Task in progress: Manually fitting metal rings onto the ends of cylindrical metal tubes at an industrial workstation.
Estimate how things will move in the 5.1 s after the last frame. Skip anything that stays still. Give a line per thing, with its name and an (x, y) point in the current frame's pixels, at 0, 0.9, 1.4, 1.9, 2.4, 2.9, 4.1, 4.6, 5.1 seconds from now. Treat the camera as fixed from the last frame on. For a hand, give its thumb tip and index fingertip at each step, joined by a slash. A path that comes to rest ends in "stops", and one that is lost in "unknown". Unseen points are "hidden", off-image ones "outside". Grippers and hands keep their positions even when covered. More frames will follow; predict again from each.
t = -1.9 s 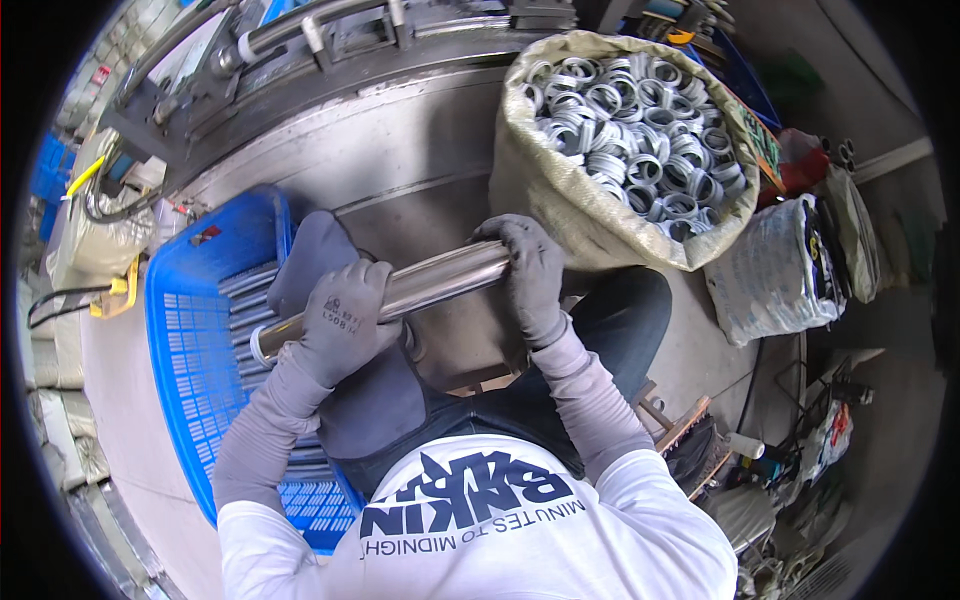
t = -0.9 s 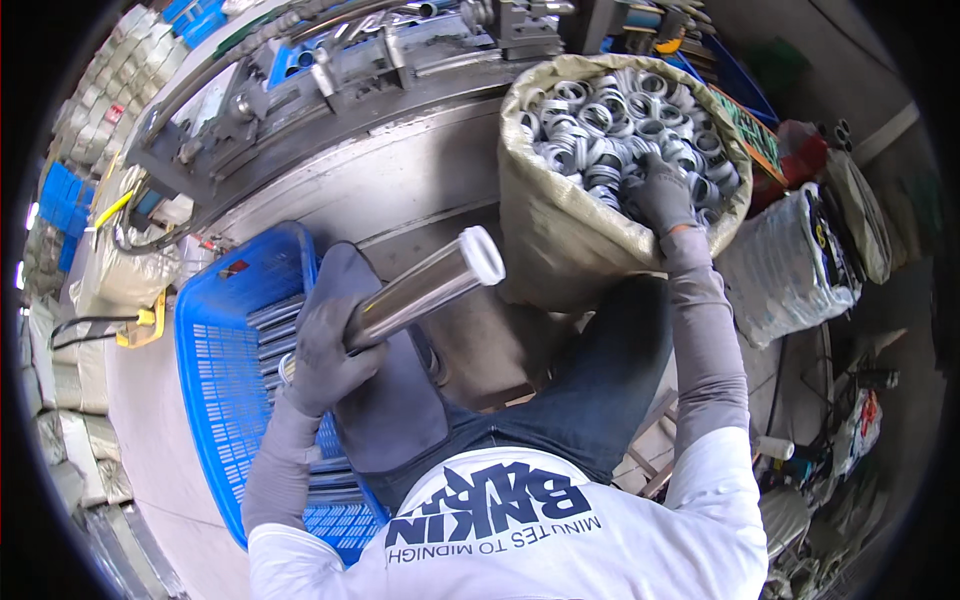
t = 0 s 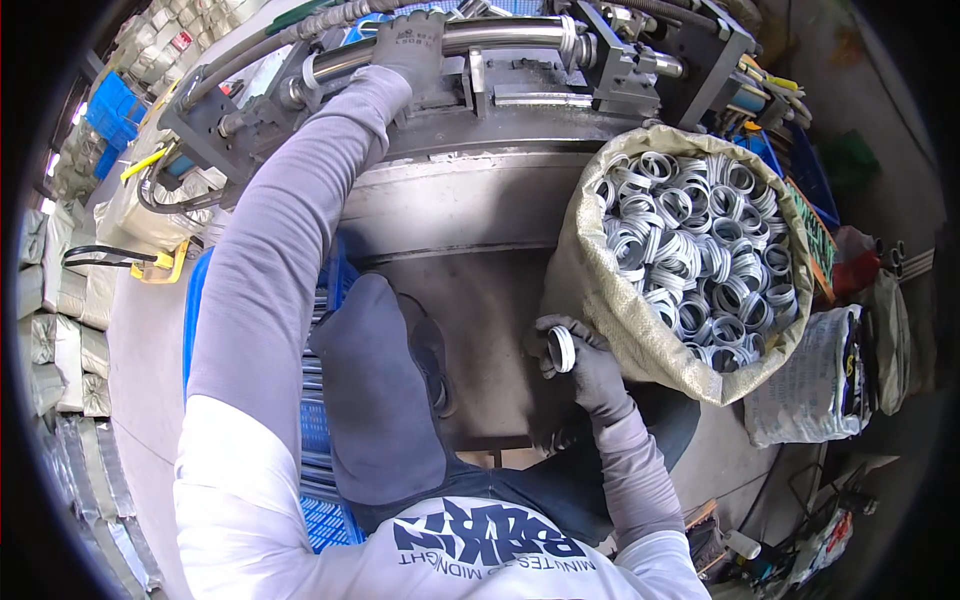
shiny metal tube: (438, 36) (418, 59) stops
shiny metal tube: hidden hidden (318, 454) (332, 430) (271, 336) (388, 392) (386, 390) (371, 389) (330, 289)
light grey ring: (559, 348) (548, 355) (597, 343) (547, 362) (519, 352) (515, 376) (513, 377) (504, 371) (511, 367)
left hand: (433, 56)/(434, 22) (377, 376)/(350, 322) (346, 422)/(345, 407) (367, 430)/(363, 417) (288, 352)/(266, 318) (458, 390)/(451, 363) (465, 393)/(453, 366) (466, 396)/(465, 357) (272, 283)/(297, 241)
right hand: (558, 337)/(542, 325) (559, 341)/(540, 327) (591, 350)/(591, 330) (545, 355)/(542, 337) (541, 323)/(500, 318) (514, 364)/(500, 344) (518, 353)/(498, 351) (515, 343)/(499, 344) (552, 332)/(562, 303)

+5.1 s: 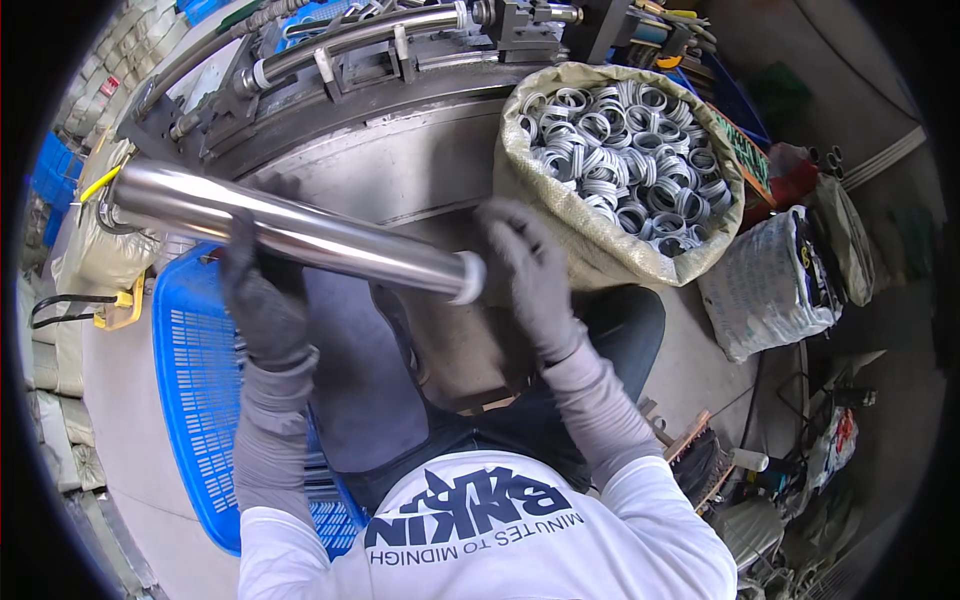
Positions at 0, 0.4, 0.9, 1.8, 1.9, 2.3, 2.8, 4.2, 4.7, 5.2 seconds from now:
shiny metal tube: (293, 229) (371, 289) (364, 303) (371, 305) (372, 304) (376, 306) (370, 311) (348, 26) (352, 36) (350, 34)
light grey ring: (470, 277) (266, 364) (257, 365) (259, 361) (259, 360) (259, 358) (259, 361) (230, 82) (248, 83) (270, 73)
light grey ring: hidden hidden hidden (627, 190) (610, 202) (507, 266) (501, 267) (482, 6) (464, 17) (478, 12)
light grey ring: hidden hidden hidden hidden hidden hidden hidden (574, 221) (489, 291) (506, 288)
left hand: (239, 231)/(259, 195) (383, 303)/(373, 250) (394, 313)/(384, 265) (392, 319)/(384, 269) (393, 319)/(385, 270) (397, 322)/(389, 272) (405, 324)/(397, 274) (361, 39)/(369, 0) (364, 47)/(373, 16) (267, 369)/(251, 355)
right hand: (501, 238)/(505, 212) (573, 171)/(581, 130) (582, 176)/(577, 135) (637, 220)/(639, 156) (624, 237)/(622, 163) (519, 272)/(495, 233) (488, 248)/(470, 246) (569, 249)/(572, 195) (486, 307)/(482, 274) (505, 297)/(502, 280)

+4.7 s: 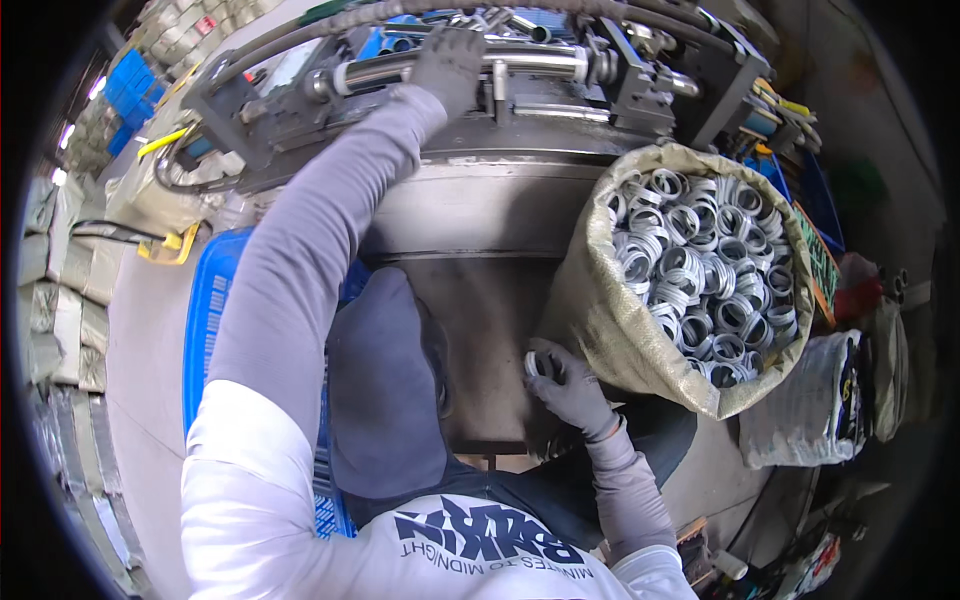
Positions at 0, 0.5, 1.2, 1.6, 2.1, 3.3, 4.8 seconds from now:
shiny metal tube: hidden (306, 373) (323, 378) (328, 427) (299, 418) (310, 310) (406, 316)
light grey ring: (538, 364) (556, 359) (562, 365) (533, 349) (530, 359) (526, 356) (565, 367)
left hand: (470, 72)/(485, 41) (302, 359)/(290, 341) (353, 377)/(353, 370) (354, 432)/(352, 418) (319, 431)/(316, 414) (318, 336)/(304, 301) (323, 297)/(362, 251)
right hand: (531, 380)/(537, 345) (552, 369)/(554, 350) (568, 370)/(561, 368) (545, 328)/(524, 317) (554, 328)/(506, 327) (542, 327)/(510, 331) (568, 349)/(578, 322)

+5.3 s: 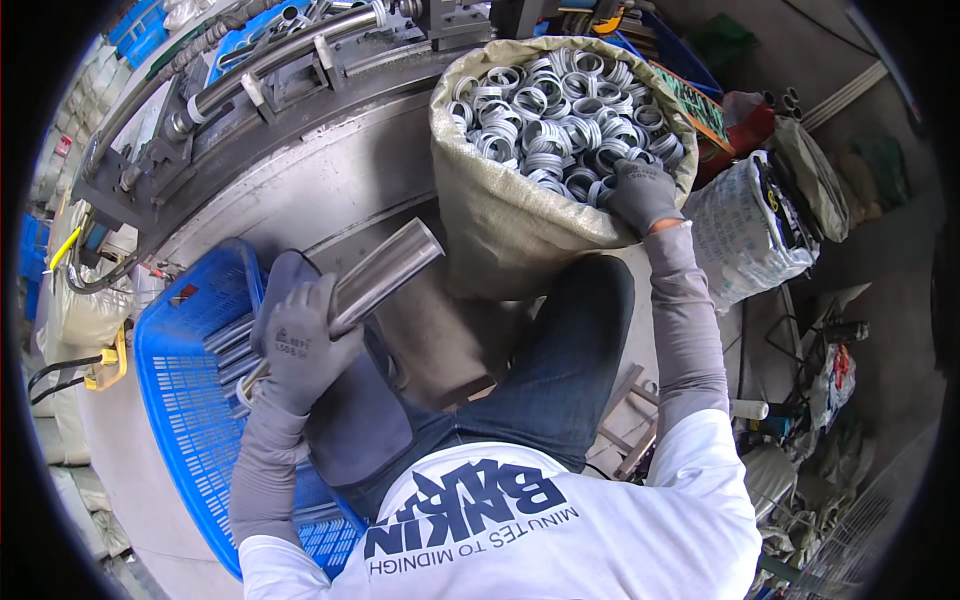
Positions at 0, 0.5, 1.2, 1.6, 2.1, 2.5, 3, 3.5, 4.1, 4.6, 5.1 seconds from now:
shiny metal tube: (342, 307) (340, 319) (343, 322) (340, 321) (304, 308) (265, 74) (280, 52) (329, 23) (329, 23) hidden hidden
shiny metal tube: hidden hidden hidden hidden hidden hidden hidden hidden (329, 500) (237, 364) (316, 343)
light grey ring: (246, 391) (242, 393) (240, 384) (240, 388) (208, 378) (160, 148) (185, 115) (255, 83) hidden hidden hidden
light grey ring: hidden (480, 228) (451, 256) (439, 262) (405, 250) (392, 22) (387, 10) hidden hidden hidden hidden
light grey ring: hidden hidden hidden hidden hidden (529, 213) (463, 257) (473, 253) (472, 264) (422, 287) (419, 264)
left hand: (350, 326)/(334, 279) (352, 338)/(334, 290) (368, 337)/(351, 290) (365, 336)/(354, 290) (318, 332)/(309, 275) (289, 75)/(292, 31) (295, 55)/(298, 24) (233, 329)/(224, 301) (349, 488)/(346, 481) (254, 379)/(222, 343) (367, 335)/(355, 298)
right hand: (605, 193)/(619, 177) (484, 263)/(481, 183) (458, 232)/(430, 236) (441, 237)/(423, 238) (634, 201)/(634, 189) (541, 204)/(525, 171) (455, 252)/(445, 240) (476, 251)/(455, 231) (465, 268)/(456, 242) (432, 250)/(389, 267) (429, 263)/(427, 227)

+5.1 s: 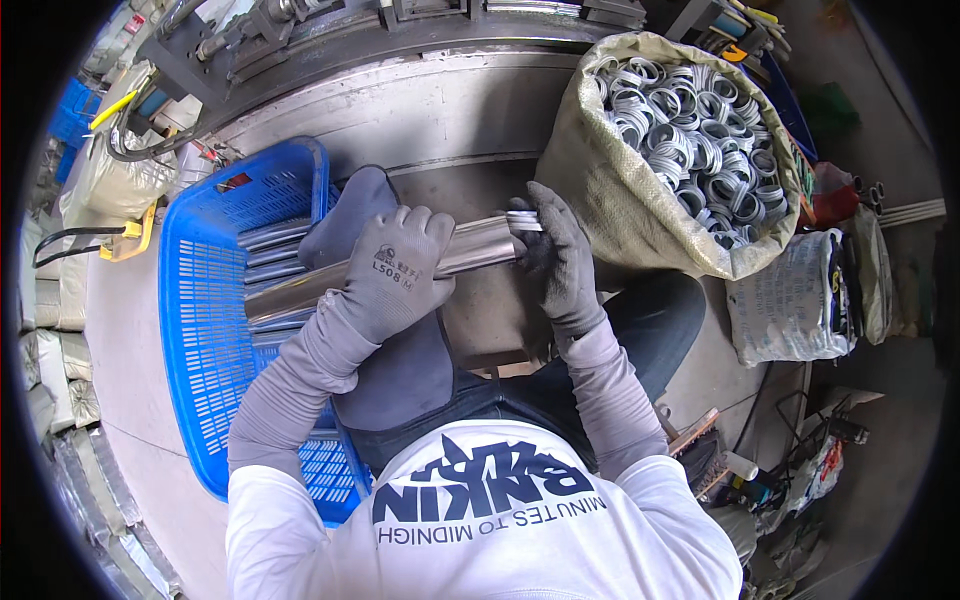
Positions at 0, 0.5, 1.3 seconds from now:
light grey ring: (523, 222) (510, 246) (525, 250)
left hand: (440, 278)/(440, 235) (440, 263)/(436, 227) (462, 279)/(462, 247)
right hand: (539, 225)/(540, 187) (515, 241)/(508, 205) (534, 223)/(509, 223)

